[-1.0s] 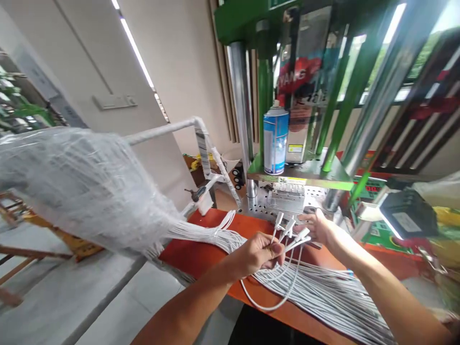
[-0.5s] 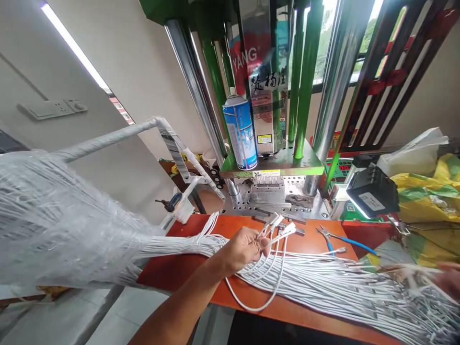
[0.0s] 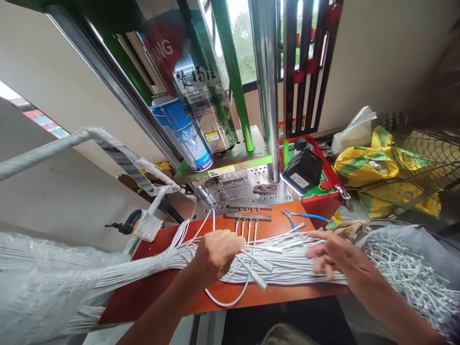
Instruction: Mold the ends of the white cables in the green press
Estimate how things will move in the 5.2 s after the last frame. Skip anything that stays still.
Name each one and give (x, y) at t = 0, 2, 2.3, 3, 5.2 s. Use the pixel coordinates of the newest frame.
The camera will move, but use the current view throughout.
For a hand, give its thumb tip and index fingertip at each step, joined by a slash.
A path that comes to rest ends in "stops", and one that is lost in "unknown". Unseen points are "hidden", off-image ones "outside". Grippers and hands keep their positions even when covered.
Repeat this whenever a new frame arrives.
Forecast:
bunch of white cables: (246, 232) (238, 187) (243, 190) (243, 191) (236, 201)
left hand: (238, 250)/(243, 253) (241, 188)/(239, 197) (236, 188)/(237, 182) (230, 191)/(234, 182) (216, 294)/(210, 257)

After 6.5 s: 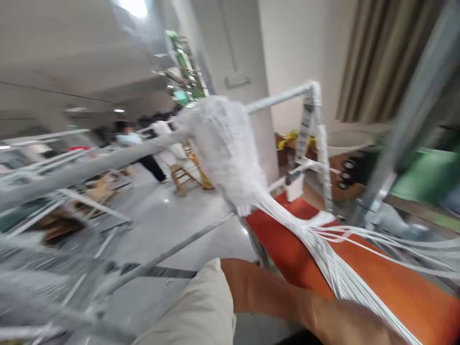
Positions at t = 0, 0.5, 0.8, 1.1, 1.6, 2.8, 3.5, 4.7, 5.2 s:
bunch of white cables: hidden hidden hidden (437, 311) (443, 323) (436, 320) (434, 320) (429, 320) (426, 318)

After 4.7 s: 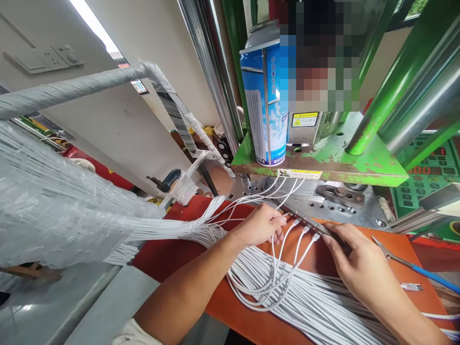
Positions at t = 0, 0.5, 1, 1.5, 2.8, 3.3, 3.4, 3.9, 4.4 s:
bunch of white cables: (283, 189) (283, 189) (283, 189) (283, 189) (283, 189) (283, 189) (283, 189) (295, 182) (307, 240)
metal connector holder bar: (306, 220) (306, 222) (303, 222) (301, 225) (304, 228) (311, 235) stops
left hand: (289, 220)/(284, 233) (286, 221)/(272, 228) (302, 238)/(295, 241) (306, 250)/(299, 250) (285, 207)/(276, 184) (288, 205)/(277, 184) (292, 203)/(280, 187) (309, 191)/(298, 195) (306, 265)/(300, 285)
right hand: (324, 235)/(321, 229) (321, 241)/(316, 232) (319, 239)/(314, 233) (319, 241)/(311, 235) (320, 237)/(314, 227) unknown

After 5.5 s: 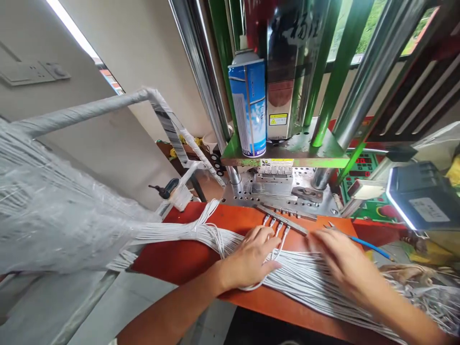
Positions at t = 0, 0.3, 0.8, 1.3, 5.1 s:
bunch of white cables: (275, 233) (278, 233) (279, 182) (277, 185) (263, 193)
left hand: (281, 267)/(283, 251) (284, 263)/(273, 257) (285, 187)/(279, 196) (272, 179)/(280, 171) outside
right hand: (319, 246)/(311, 236) (297, 221)/(293, 222) unknown

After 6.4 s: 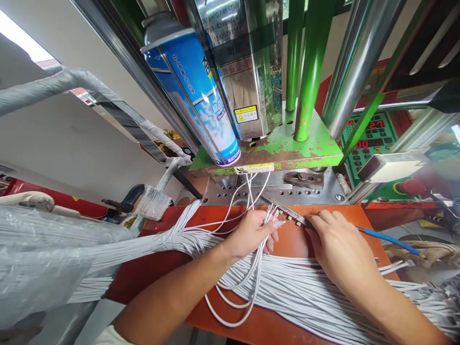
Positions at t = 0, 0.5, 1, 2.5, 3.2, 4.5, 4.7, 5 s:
bunch of white cables: (268, 225) (275, 224) (276, 226) (270, 225) (272, 229) (267, 230) (268, 232) (266, 235)
metal connector holder bar: (290, 214) (286, 214) (286, 217) (284, 217) (285, 211) (279, 213) (280, 214) (279, 220)
left hand: (287, 220)/(277, 236) (292, 223)/(284, 243) (293, 223)/(283, 240) (281, 216)/(279, 227) (273, 213)/(273, 219) (265, 212)/(262, 222) stops
right hand: (311, 227)/(307, 224) (298, 227)/(297, 230) (296, 229)/(293, 232) (299, 226)/(297, 227) (303, 222)/(301, 223) (301, 225)/(299, 225) (300, 229)/(297, 228) (299, 234)/(294, 230)

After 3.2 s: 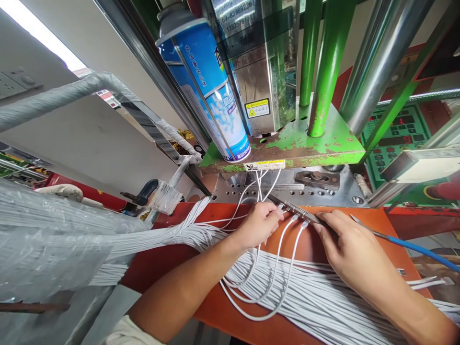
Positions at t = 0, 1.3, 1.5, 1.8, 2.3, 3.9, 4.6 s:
bunch of white cables: (262, 183) (262, 183) (262, 183) (262, 183) (262, 183) (261, 173) (267, 242)
bunch of white cables: (282, 228) (276, 230) (277, 231) (275, 234) (275, 232) (269, 271) (269, 271)
metal connector holder bar: (296, 211) (291, 212) (292, 213) (291, 219) (287, 216) (276, 240) (276, 240)
left hand: (283, 213)/(283, 219) (274, 212)/(271, 222) (277, 210)/(270, 222) (273, 209)/(270, 224) (280, 220)/(275, 228) (277, 164)/(276, 169) (270, 257)/(283, 278)
right hand: (315, 224)/(313, 225) (313, 227)/(311, 227) (312, 231)/(308, 230) (311, 236)/(305, 232) (308, 232)/(304, 227) (282, 132)/(286, 137) (307, 200)/(311, 207)

